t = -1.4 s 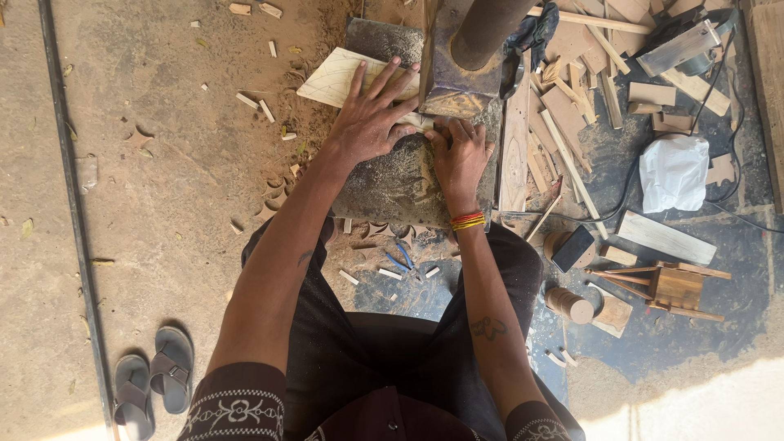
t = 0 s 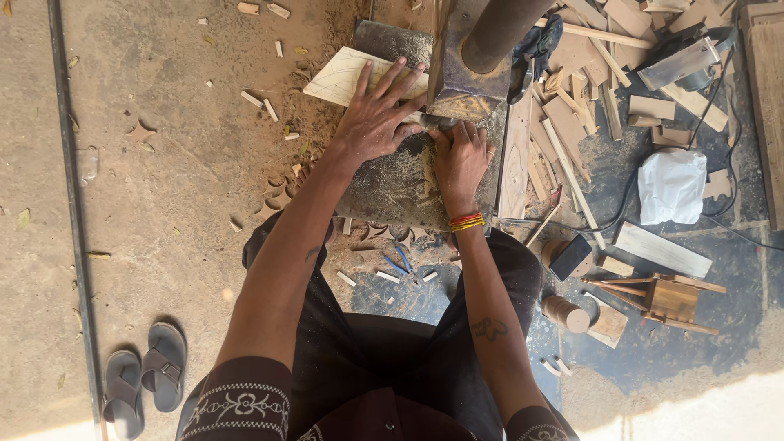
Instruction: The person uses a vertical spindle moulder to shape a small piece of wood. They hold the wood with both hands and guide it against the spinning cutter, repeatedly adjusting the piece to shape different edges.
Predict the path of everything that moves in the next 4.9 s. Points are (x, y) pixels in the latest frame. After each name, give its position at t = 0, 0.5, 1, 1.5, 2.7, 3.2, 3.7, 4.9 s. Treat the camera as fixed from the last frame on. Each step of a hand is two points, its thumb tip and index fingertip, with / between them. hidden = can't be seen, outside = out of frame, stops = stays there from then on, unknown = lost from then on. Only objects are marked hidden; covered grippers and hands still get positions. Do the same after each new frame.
pale notched wooden board: (368, 88) (368, 86) (375, 153) (390, 165) (394, 166) (394, 166) stops
left hand: (419, 129)/(437, 91) (420, 131)/(428, 90) (391, 145)/(375, 103) (403, 145)/(394, 104) (412, 151)/(418, 119) (414, 151)/(419, 118) (413, 150)/(420, 121) (411, 143)/(427, 128)
right hand: (432, 129)/(446, 130) (448, 132)/(458, 136) (485, 226)/(464, 210) (419, 180)/(432, 159) (411, 185)/(417, 160) (414, 180)/(419, 153) stops

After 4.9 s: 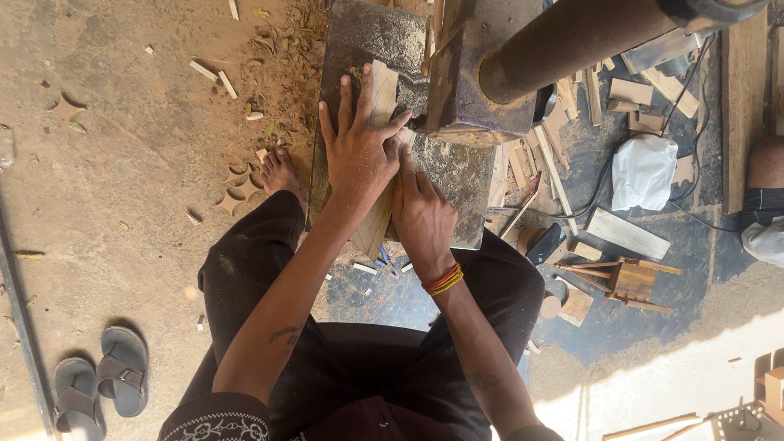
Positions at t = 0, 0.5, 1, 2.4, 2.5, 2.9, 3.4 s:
pale notched wooden board: (379, 157) (377, 157) (377, 154) (375, 142) stops
left hand: (392, 134)/(409, 118) (392, 133)/(409, 117) (393, 133)/(410, 118) (385, 168)/(400, 127) stops
right hand: (401, 178)/(407, 145) (400, 177)/(409, 144) (399, 177)/(411, 143) (351, 237)/(373, 192) (349, 233)/(374, 192) stops

